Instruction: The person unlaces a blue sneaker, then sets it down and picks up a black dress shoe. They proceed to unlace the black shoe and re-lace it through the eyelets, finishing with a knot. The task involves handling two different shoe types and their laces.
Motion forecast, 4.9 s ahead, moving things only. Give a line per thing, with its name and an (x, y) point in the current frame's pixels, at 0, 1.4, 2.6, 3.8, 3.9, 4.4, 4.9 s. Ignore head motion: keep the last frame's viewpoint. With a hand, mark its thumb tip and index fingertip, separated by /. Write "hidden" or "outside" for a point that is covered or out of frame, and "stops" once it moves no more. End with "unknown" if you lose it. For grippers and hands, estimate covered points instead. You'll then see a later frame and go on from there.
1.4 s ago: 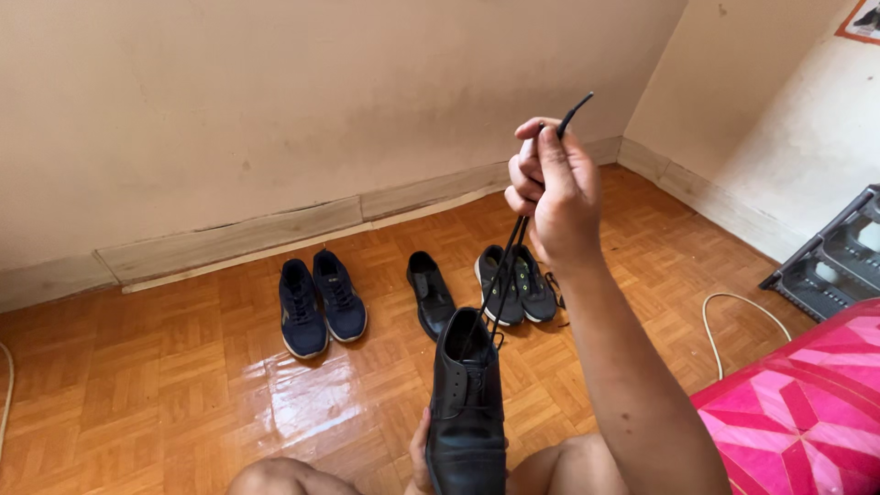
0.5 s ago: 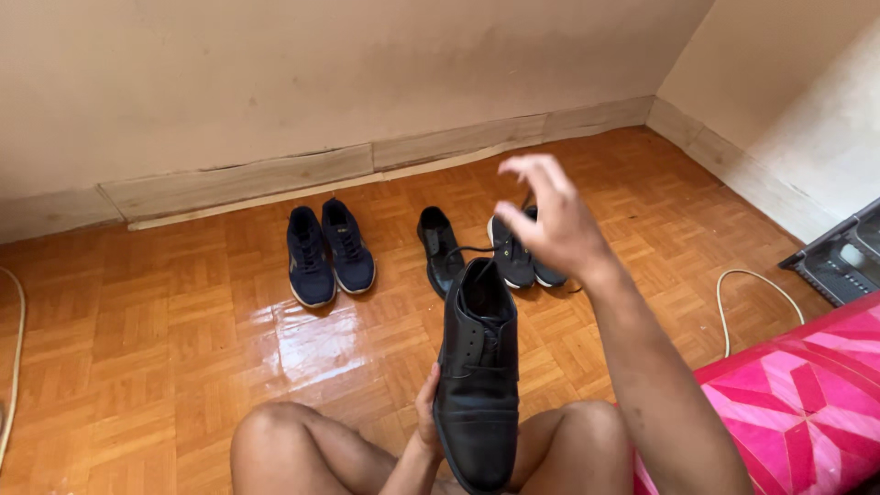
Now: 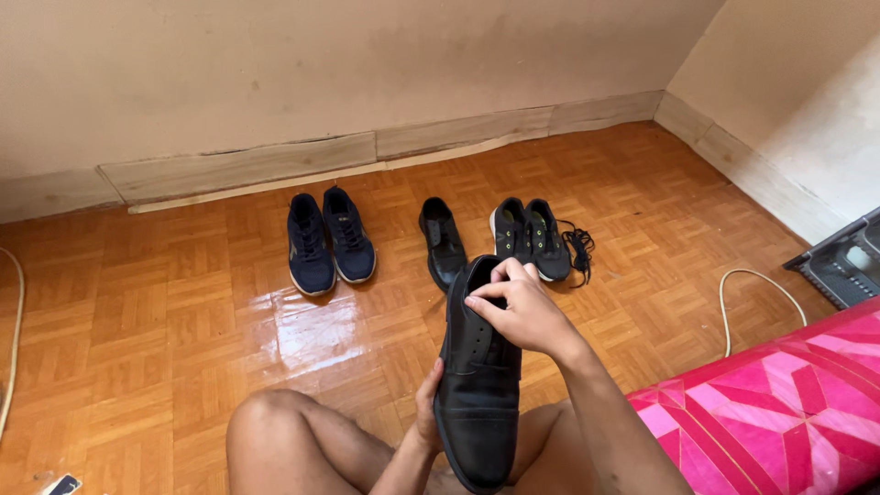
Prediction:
black leather dress shoe: (478, 374) (455, 351) (438, 320) (448, 320) (446, 319) (448, 319) (448, 327)
black shoelace: (488, 323) (477, 301) (477, 205) (462, 253) (457, 253) (460, 258) (442, 254)
left hand: (437, 357)/(490, 350) (418, 340)/(464, 336) (413, 314)/(444, 320) (425, 318)/(448, 324) (422, 317)/(446, 322) (425, 315)/(447, 320) (419, 335)/(440, 339)
right hand: (471, 307)/(472, 299) (477, 276)/(498, 293) (514, 183)/(508, 196) (465, 257)/(468, 250) (462, 259)/(462, 253) (454, 264)/(463, 253) (434, 275)/(433, 263)

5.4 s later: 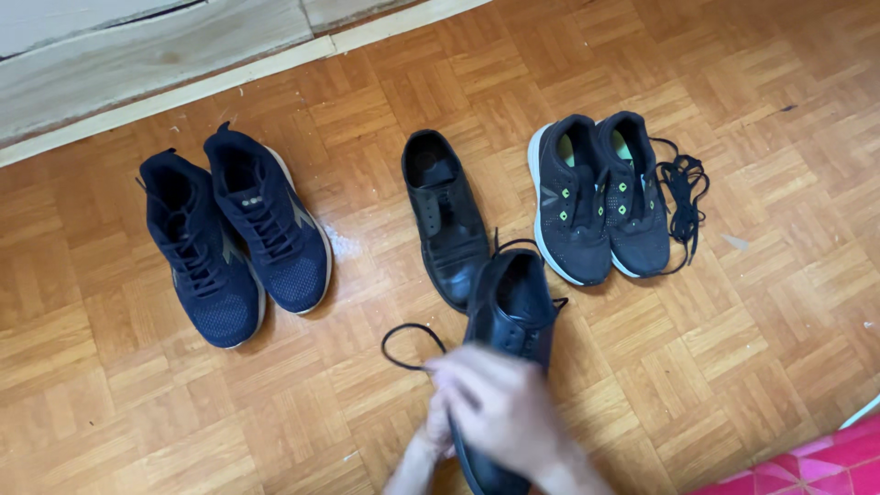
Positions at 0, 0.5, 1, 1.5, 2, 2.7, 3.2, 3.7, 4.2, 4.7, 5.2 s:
black leather dress shoe: (510, 351) (486, 367) (487, 366) (471, 352) (472, 353) (475, 356) (473, 356) (478, 357) (466, 349) (451, 344) (466, 353)
black shoelace: (419, 346) (488, 316) (500, 333) (472, 341) (470, 345) (533, 323) (518, 322) (499, 343) (600, 328) (496, 337) (518, 318)
left hand: (451, 378)/(481, 369) (444, 358)/(486, 354) (446, 357)/(486, 353) (425, 349)/(472, 342) (430, 351)/(471, 344) (430, 353)/(478, 348) (427, 352)/(475, 346) (436, 354)/(478, 351) (423, 350)/(467, 342) (400, 352)/(448, 336) (420, 355)/(467, 346)
right hand: (445, 378)/(436, 361) (514, 322)/(522, 304) (519, 328)/(519, 314) (484, 355)/(490, 329) (475, 352)/(490, 342) (593, 288)/(601, 282) (541, 307)/(541, 287) (501, 347)/(515, 341) (749, 361)/(741, 346) (517, 373)/(524, 375) (566, 283)/(553, 279)

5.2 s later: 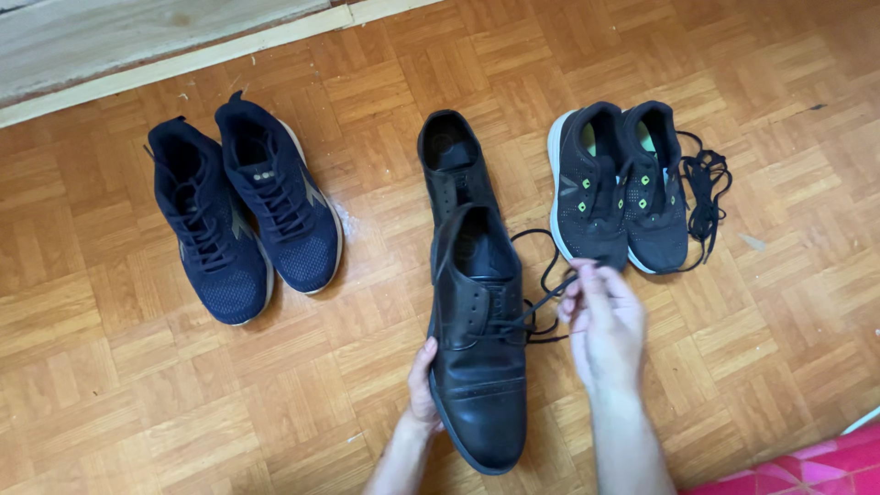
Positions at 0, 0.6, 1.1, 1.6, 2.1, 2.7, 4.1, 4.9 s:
black leather dress shoe: (477, 338) (511, 338) (478, 344) (459, 333) (458, 333) (473, 322) (475, 326) (477, 335)
black shoelace: (533, 305) (468, 331) (484, 323) (509, 308) (545, 307) (493, 306) (499, 321) (514, 342)
left hand: (431, 339)/(478, 332) (444, 356)/(493, 344) (426, 334)/(486, 329) (404, 329)/(462, 318) (402, 329)/(453, 320) (421, 315)/(468, 303) (427, 319)/(470, 313) (433, 318)/(479, 314)
right hand: (586, 272)/(572, 268) (451, 383)/(440, 350) (530, 348)/(535, 326) (605, 285)/(600, 269) (702, 266)/(698, 255) (529, 310)/(541, 299) (523, 336)/(524, 327) (544, 350)/(554, 335)

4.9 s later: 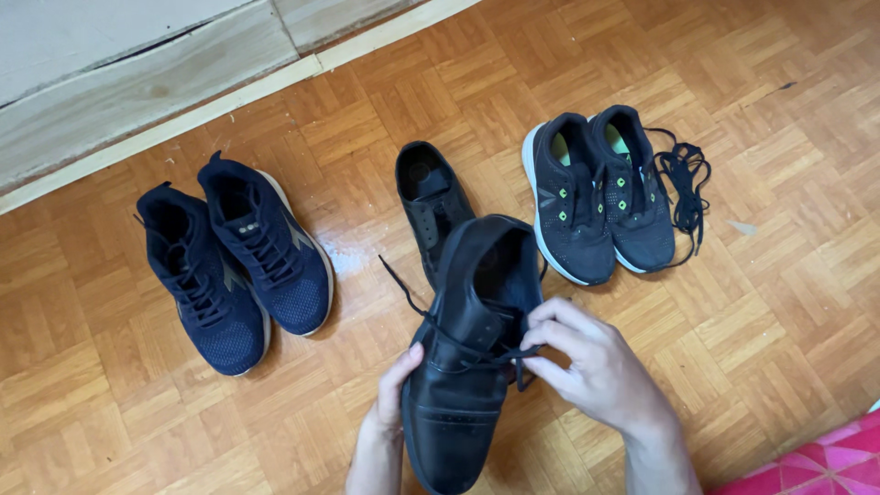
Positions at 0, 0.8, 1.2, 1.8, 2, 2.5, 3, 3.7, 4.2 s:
black leather dress shoe: (465, 355) (483, 366) (488, 367) (465, 344) (460, 333) (430, 294) (419, 298) (426, 314) (398, 287)
black shoelace: (495, 359) (510, 380) (513, 378) (505, 323) (527, 282) (463, 293) (455, 294) (369, 298) (383, 330)
left hand: (418, 343)/(466, 333) (444, 352)/(479, 356) (453, 361)/(479, 369) (418, 335)/(455, 330) (414, 324)/(452, 318) (387, 295)/(434, 290) (377, 292)/(423, 287) (373, 296)/(436, 289) (343, 282)/(408, 276)
right hand: (526, 363)/(533, 346) (534, 377)/(530, 351) (533, 373)/(540, 335) (546, 204)/(568, 198) (681, 82)/(706, 90) (471, 249)/(491, 242) (465, 190)/(477, 191) (376, 271)/(390, 244) (419, 377)/(412, 347)

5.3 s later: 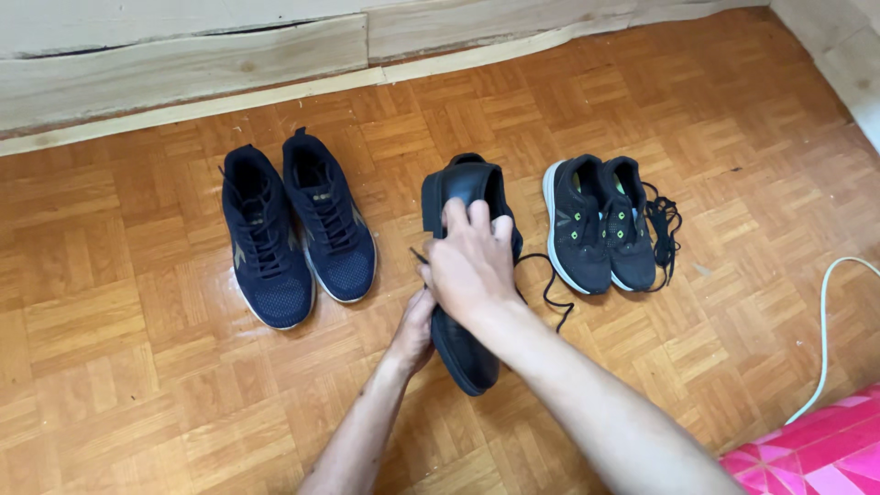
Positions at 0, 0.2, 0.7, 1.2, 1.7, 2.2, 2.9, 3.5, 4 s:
black leather dress shoe: (467, 278) (468, 273) (458, 257) (459, 259) (459, 258) (457, 258) (470, 272) (470, 291) (476, 300)
black shoelace: (424, 260) (415, 238) (503, 269) (495, 266) (490, 267) (492, 272) (504, 340) (509, 319) (511, 310)
left hand: (435, 280)/(461, 270) (433, 275)/(462, 272) (425, 270)/(461, 270) (431, 276)/(462, 268) (431, 276)/(459, 267) (428, 276)/(457, 265) (431, 278)/(470, 280) (429, 274)/(480, 273) (434, 280)/(480, 280)
right hand: (419, 271)/(430, 255) (421, 245)/(427, 237) (509, 270)/(511, 263) (496, 263)/(501, 259) (490, 271)/(491, 257) (491, 271)/(492, 262) (487, 287)/(496, 278) (488, 284)/(484, 238) (515, 254)/(520, 231)

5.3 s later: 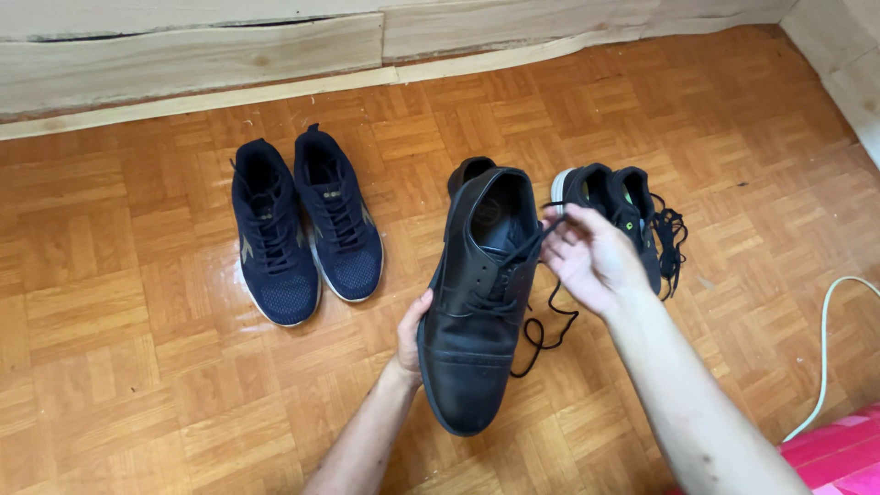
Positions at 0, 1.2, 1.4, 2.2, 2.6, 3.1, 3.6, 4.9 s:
black leather dress shoe: (480, 300) (486, 299) (486, 299) (478, 291) (478, 292) (458, 281) (464, 283) (480, 290)
black shoelace: (520, 257) (497, 276) (494, 272) (498, 259) (504, 277) (562, 246) (521, 252) (512, 281)
left hand: (428, 290)/(471, 281) (442, 282)/(495, 283) (441, 283)/(493, 282) (435, 281)/(488, 283) (437, 283)/(489, 282) (415, 274)/(465, 273) (414, 276)/(467, 271) (428, 283)/(480, 278)
right hand: (571, 204)/(562, 211) (513, 284)/(522, 253) (517, 278)/(525, 255) (508, 290)/(522, 281) (516, 313)/(536, 323) (726, 200)/(716, 237) (643, 248)/(631, 258) (541, 281)/(541, 273)

